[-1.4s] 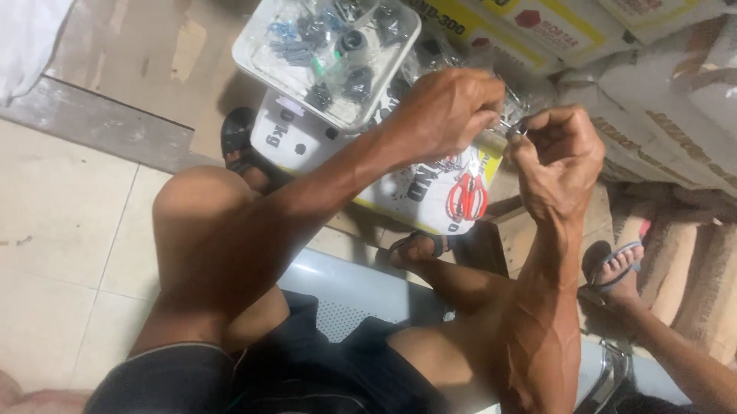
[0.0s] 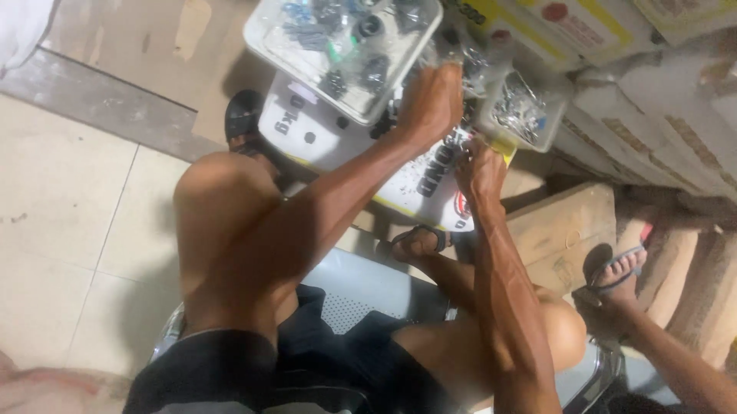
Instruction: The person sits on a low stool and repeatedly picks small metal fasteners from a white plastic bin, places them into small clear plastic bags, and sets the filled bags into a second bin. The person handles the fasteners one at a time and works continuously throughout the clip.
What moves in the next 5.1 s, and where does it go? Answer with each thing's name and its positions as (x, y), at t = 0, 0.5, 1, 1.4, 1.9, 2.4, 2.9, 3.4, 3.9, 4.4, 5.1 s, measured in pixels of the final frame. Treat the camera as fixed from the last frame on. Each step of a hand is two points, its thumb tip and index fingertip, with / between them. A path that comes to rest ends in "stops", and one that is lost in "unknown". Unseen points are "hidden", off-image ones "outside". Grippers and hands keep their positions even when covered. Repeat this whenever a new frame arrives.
small metal fastener: hidden hidden hidden (514, 123) (526, 118) (542, 108) (514, 122) hidden hidden hidden hidden
small metal fastener: hidden hidden hidden hidden hidden hidden hidden hidden hidden (515, 144) (492, 120)
left hand: (452, 78)/(462, 92) (496, 64)/(490, 80) (494, 84)/(494, 99) (489, 110)/(494, 129) (498, 112)/(507, 125) (534, 89)/(528, 91) (487, 63)/(491, 68) (491, 74)/(498, 66) (453, 103)/(462, 113) (416, 152)/(419, 146) (459, 117)/(459, 104)
right hand: (472, 153)/(466, 146) (465, 127)/(467, 142) (466, 137)/(476, 150) (531, 126)/(530, 134) (541, 124)/(542, 117) (544, 111)/(553, 102) (504, 126)/(514, 121) (479, 143)/(471, 134) (446, 166)/(448, 171) (522, 151)/(518, 150) (497, 140)/(496, 122)

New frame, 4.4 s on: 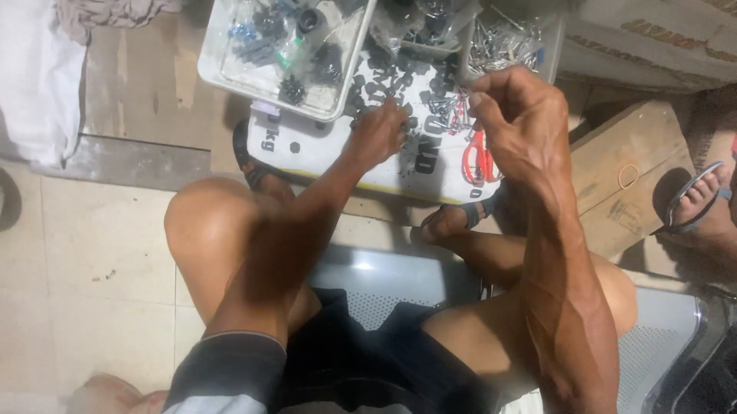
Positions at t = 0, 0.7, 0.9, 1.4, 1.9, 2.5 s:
small metal fastener: (466, 91) (429, 74) (421, 77) (434, 73) (426, 82) hidden
left hand: (403, 129)/(404, 121) (410, 80)/(409, 67) (411, 72)/(409, 62) (427, 65)/(428, 67) (427, 84)/(426, 87) (406, 123)/(408, 122)
right hand: (477, 96)/(472, 96) (441, 93)/(435, 75) (439, 90)/(429, 78) (445, 80)/(441, 80) (433, 83)/(437, 88) (461, 118)/(458, 118)

